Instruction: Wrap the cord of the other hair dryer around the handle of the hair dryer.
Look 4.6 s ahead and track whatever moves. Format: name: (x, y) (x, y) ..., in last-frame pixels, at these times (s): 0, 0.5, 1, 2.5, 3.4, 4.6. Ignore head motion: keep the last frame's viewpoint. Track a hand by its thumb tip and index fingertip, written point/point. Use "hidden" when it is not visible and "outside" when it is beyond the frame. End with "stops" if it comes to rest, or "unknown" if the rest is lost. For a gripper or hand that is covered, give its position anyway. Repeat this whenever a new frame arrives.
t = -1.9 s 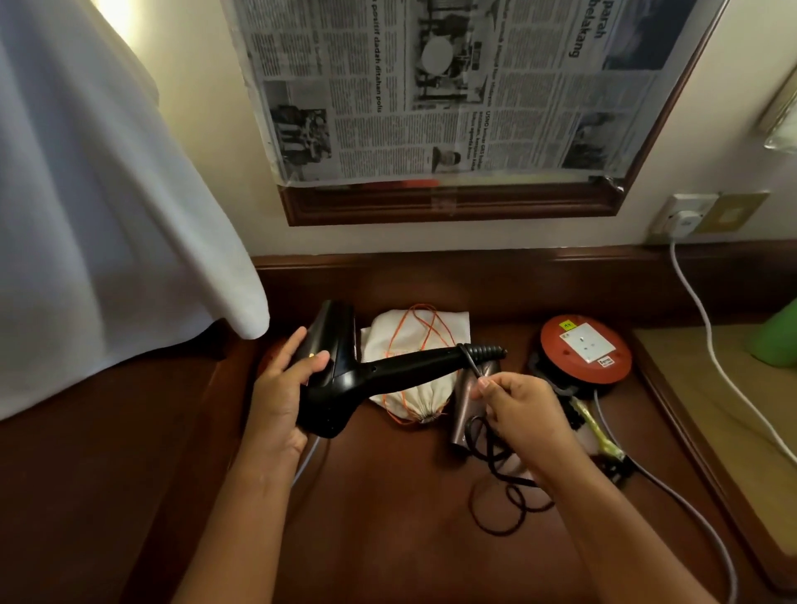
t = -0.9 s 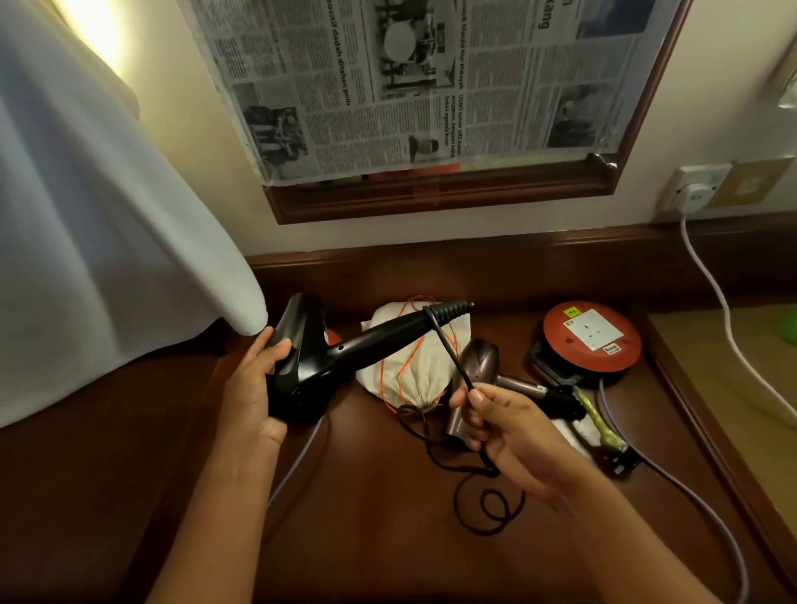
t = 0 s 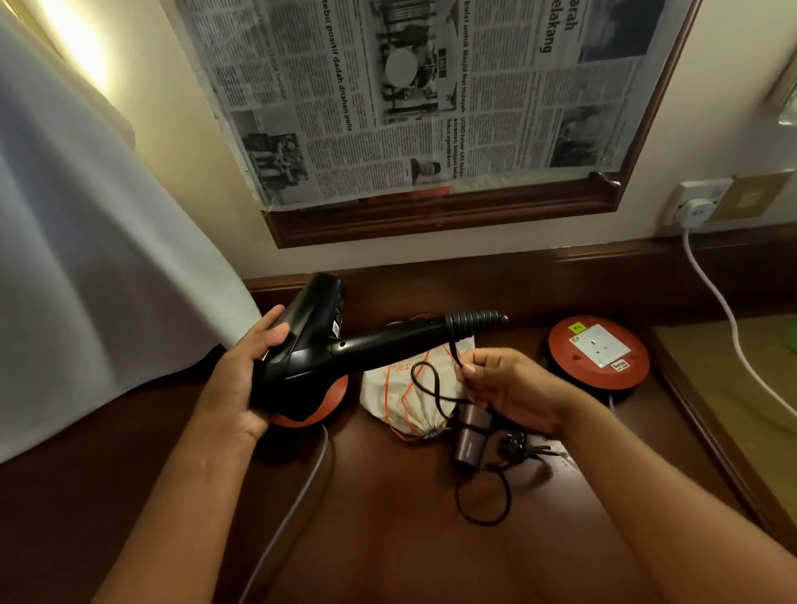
black corded hair dryer: (334, 352) (342, 369) (333, 402) (281, 385) (327, 330) (331, 332)
left hand: (290, 332)/(289, 305) (297, 343)/(304, 309) (302, 382)/(310, 347) (259, 359)/(236, 325) (299, 325)/(267, 284) (300, 323)/(279, 289)
right hand: (458, 373)/(456, 381) (460, 347)/(472, 356) (446, 357)/(472, 354) (493, 325)/(477, 300) (454, 391)/(469, 324) (461, 373)/(452, 394)

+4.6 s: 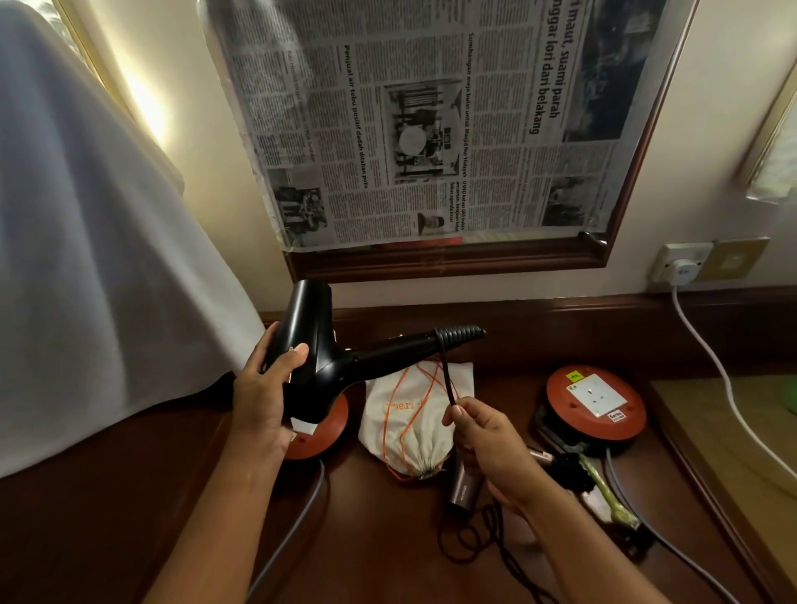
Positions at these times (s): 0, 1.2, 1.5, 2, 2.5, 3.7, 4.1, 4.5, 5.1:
black corded hair dryer: (336, 361) (338, 405) (351, 405) (343, 396) (344, 392) (332, 392) (343, 404) (343, 416) (353, 419)
left hand: (309, 350)/(293, 320) (311, 385)/(313, 345) (345, 381)/(319, 340) (326, 376)/(297, 338) (323, 376)/(293, 342) (304, 374)/(291, 346) (312, 388)/(309, 355) (313, 395)/(312, 356) (338, 391)/(321, 354)
right hand: (453, 407)/(445, 427) (449, 381)/(447, 380) (449, 371)/(447, 374) (455, 360)/(441, 372) (451, 394)/(456, 423) (454, 426)/(456, 462) (456, 410)/(464, 438) (457, 398)/(450, 408) (447, 385)/(452, 391)

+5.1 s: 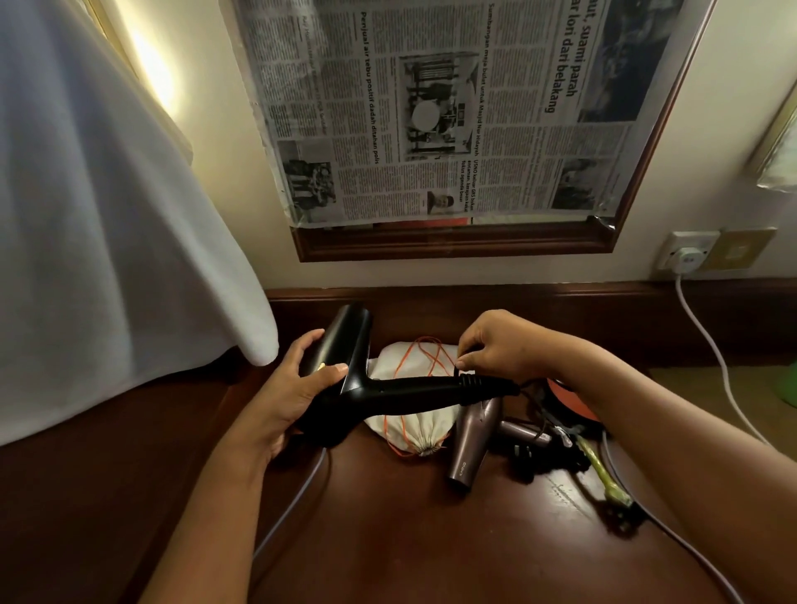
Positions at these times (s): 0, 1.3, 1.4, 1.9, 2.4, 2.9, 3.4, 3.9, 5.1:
black corded hair dryer: (361, 390) (355, 370) (357, 371) (349, 372) (329, 356) (335, 354) (344, 356) (361, 371) (369, 382)
left hand: (348, 362)/(330, 327) (337, 344)/(306, 306) (338, 344)/(308, 306) (326, 346)/(298, 315) (299, 333)/(278, 312) (303, 331)/(293, 309) (315, 331)/(309, 310) (331, 342)/(329, 315) (362, 358)/(333, 319)
right hand: (454, 360)/(459, 366) (455, 385)/(457, 422) (457, 391)/(452, 425) (452, 406)/(451, 450) (469, 432)/(451, 458) (457, 422)/(441, 431) (457, 406)/(439, 421) (467, 381)/(468, 388) (465, 367)/(471, 381)

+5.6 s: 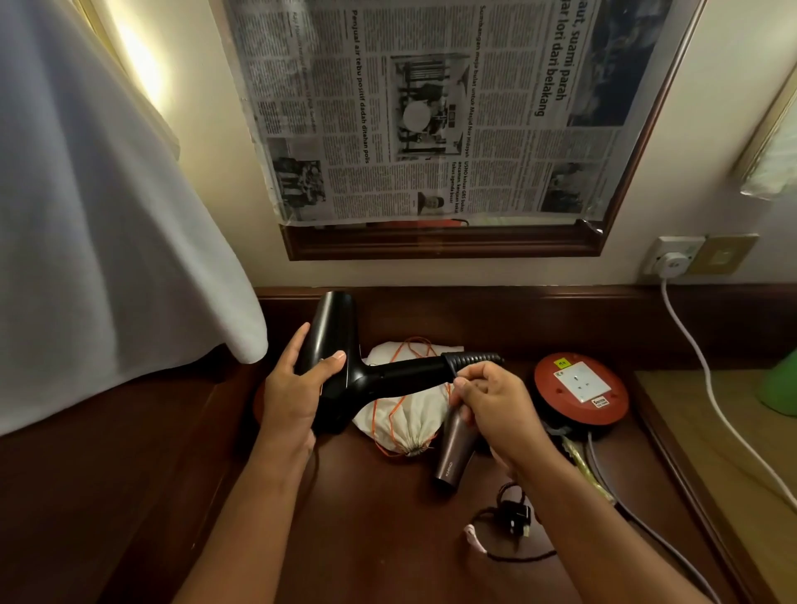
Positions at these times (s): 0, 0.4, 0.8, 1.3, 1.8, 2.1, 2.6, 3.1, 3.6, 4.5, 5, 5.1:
black corded hair dryer: (356, 375) (349, 377) (350, 376) (347, 376) (345, 383) (350, 395) (354, 401) (344, 392) stops
left hand: (346, 356)/(313, 319) (337, 357)/(304, 325) (334, 354)/(306, 321) (324, 357)/(305, 326) (323, 355)/(318, 324) (330, 368)/(330, 332) (345, 366)/(334, 324) (336, 360)/(312, 322) (330, 352)/(299, 317) (323, 357)/(305, 334) (318, 361)/(318, 340) (317, 358)/(318, 338)
right hand: (459, 380)/(453, 380) (447, 383)/(453, 428) (450, 402)/(441, 422) (452, 403)/(444, 431) (443, 397)/(449, 412) (458, 395)/(446, 399) (446, 384)/(444, 393) (454, 393)/(436, 395) (436, 392)/(432, 418) (435, 387)/(433, 421) (433, 396)/(440, 448) (434, 395)/(444, 446)

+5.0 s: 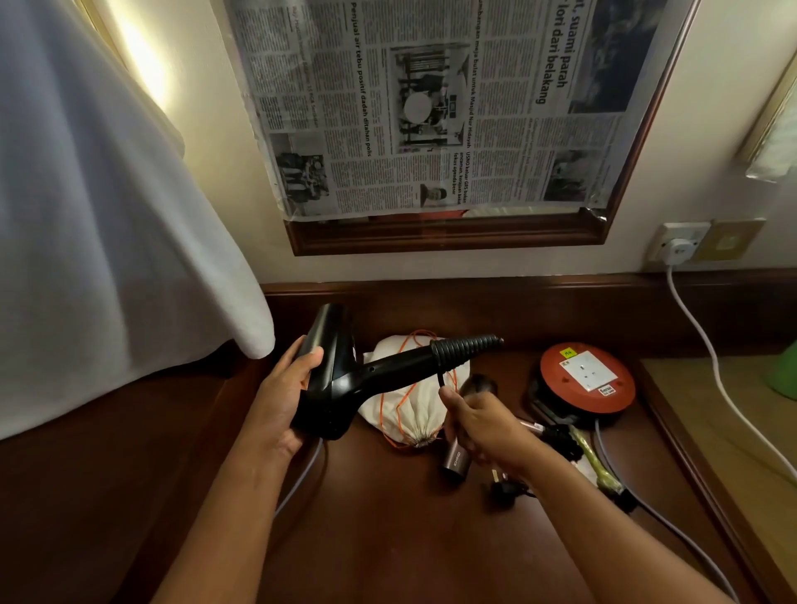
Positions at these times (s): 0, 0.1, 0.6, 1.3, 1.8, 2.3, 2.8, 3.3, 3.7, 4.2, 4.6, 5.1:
black corded hair dryer: (351, 377) (351, 376) (356, 378) (363, 386) (361, 384) (357, 368) (364, 373) (350, 369) (349, 374) (347, 381) (353, 385) (364, 399)
left hand: (326, 352)/(325, 331) (325, 349)/(325, 329) (337, 351)/(343, 328) (352, 359)/(347, 320) (349, 353)/(329, 318) (346, 344)/(316, 308) (349, 350)/(318, 317) (333, 347)/(318, 324) (331, 353)/(320, 328) (324, 361)/(318, 329) (326, 362)/(328, 329) (342, 366)/(334, 332)
right hand: (440, 384)/(448, 435) (441, 383)/(452, 433) (451, 395)/(453, 405) (451, 362)/(452, 368) (451, 359)/(441, 363) (457, 355)/(443, 351) (451, 380)/(458, 401) (444, 389)/(430, 414) (435, 381)/(450, 426) (445, 391)/(452, 403) (464, 387)/(453, 387) (439, 379)/(439, 376)

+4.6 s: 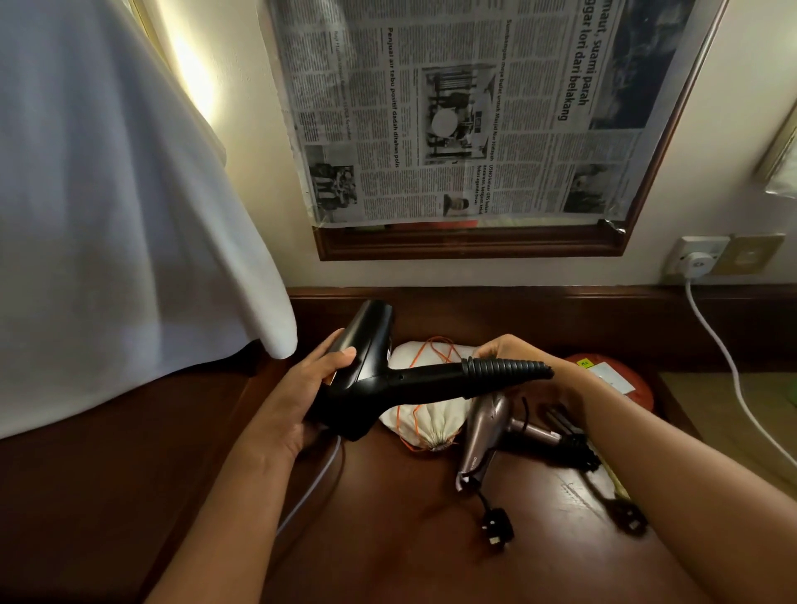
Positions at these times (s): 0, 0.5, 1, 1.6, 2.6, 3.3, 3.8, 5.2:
black corded hair dryer: (380, 381) (390, 395) (396, 394) (387, 384) (375, 353) (381, 363) (382, 351) (404, 335)
left hand: (357, 357)/(357, 328) (371, 363)/(362, 331) (388, 363)/(371, 332) (383, 347)/(363, 314) (375, 325)/(337, 295) (365, 335)/(341, 316) (356, 321)/(352, 305) (392, 294)/(373, 268)
right hand: (485, 388)/(476, 387) (463, 378)/(463, 376) (467, 374)/(468, 378) (486, 367)/(482, 385) (462, 371)/(454, 374) (455, 406)/(446, 418) (454, 380)/(444, 407) (485, 319)/(492, 331)

